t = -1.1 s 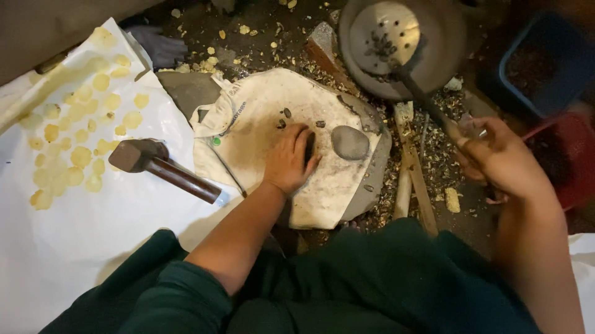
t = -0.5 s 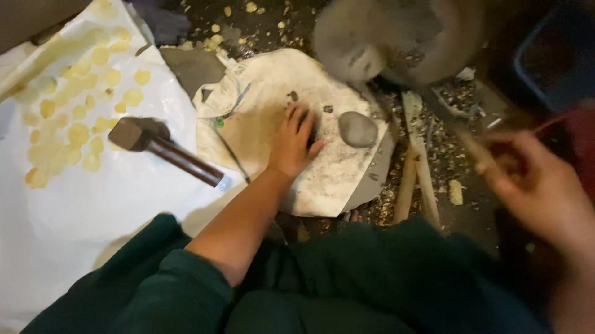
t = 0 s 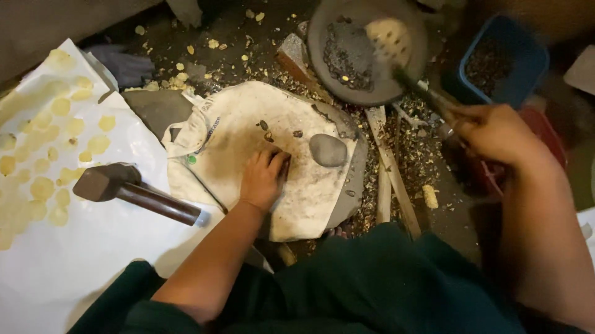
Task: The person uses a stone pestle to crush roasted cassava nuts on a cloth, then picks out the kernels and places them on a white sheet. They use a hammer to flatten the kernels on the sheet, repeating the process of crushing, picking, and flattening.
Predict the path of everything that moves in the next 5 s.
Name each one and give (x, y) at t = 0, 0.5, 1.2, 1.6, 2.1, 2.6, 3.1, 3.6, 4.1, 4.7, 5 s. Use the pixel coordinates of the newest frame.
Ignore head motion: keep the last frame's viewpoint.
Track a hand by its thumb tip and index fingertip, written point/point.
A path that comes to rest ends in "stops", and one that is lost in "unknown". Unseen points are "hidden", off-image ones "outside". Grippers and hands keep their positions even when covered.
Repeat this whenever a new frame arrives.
long-handled perforated metal ladle: (416, 87) (420, 88) (385, 102) stops
round grey stone pestle: (327, 150) (327, 150) (318, 150) (325, 154) (318, 159) (304, 153) (311, 161) (305, 147) (293, 158) (307, 167) (293, 159)
handful of dark roasted nuts: (282, 161) (278, 163) (284, 165) (276, 161) (279, 162) (276, 159) (285, 164) (268, 162) (270, 158) (285, 166) (272, 162)
left hand: (289, 162)/(286, 153) (283, 166)/(282, 154) (294, 170)/(289, 165) (278, 170)/(278, 158) (282, 168)/(279, 162) (277, 169)/(276, 151) (289, 168)/(284, 162) (273, 165)/(273, 156) (276, 164)/(273, 149) (288, 170)/(285, 165) (271, 174)/(270, 159)
right hand: (456, 126)/(451, 116) (438, 146)/(443, 117) (313, 173)/(305, 153) (317, 169)/(323, 142) (309, 169)/(320, 151) (298, 168)/(302, 145) (309, 173)/(311, 150) (299, 158)/(307, 138) (290, 173)/(291, 150) (309, 179)/(308, 160) (290, 172)/(291, 149)

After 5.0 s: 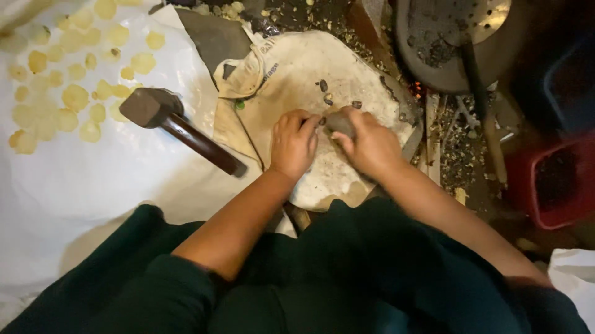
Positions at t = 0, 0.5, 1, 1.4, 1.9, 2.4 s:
round grey stone pestle: (340, 124) (343, 136) (349, 114) (346, 127) (342, 114) (326, 120)
handful of dark roasted nuts: (321, 121) (326, 126) (320, 123) (325, 125) (313, 123) (307, 119)
left hand: (316, 133)/(320, 118) (328, 130)/(330, 123) (316, 127)/(323, 118) (326, 132)/(325, 123) (314, 128)/(318, 120) (310, 131)/(311, 109)
right hand: (338, 136)/(345, 112) (341, 150)/(349, 124) (344, 124)/(354, 105) (348, 138)/(354, 115) (341, 127)/(350, 105) (328, 136)/(333, 111)

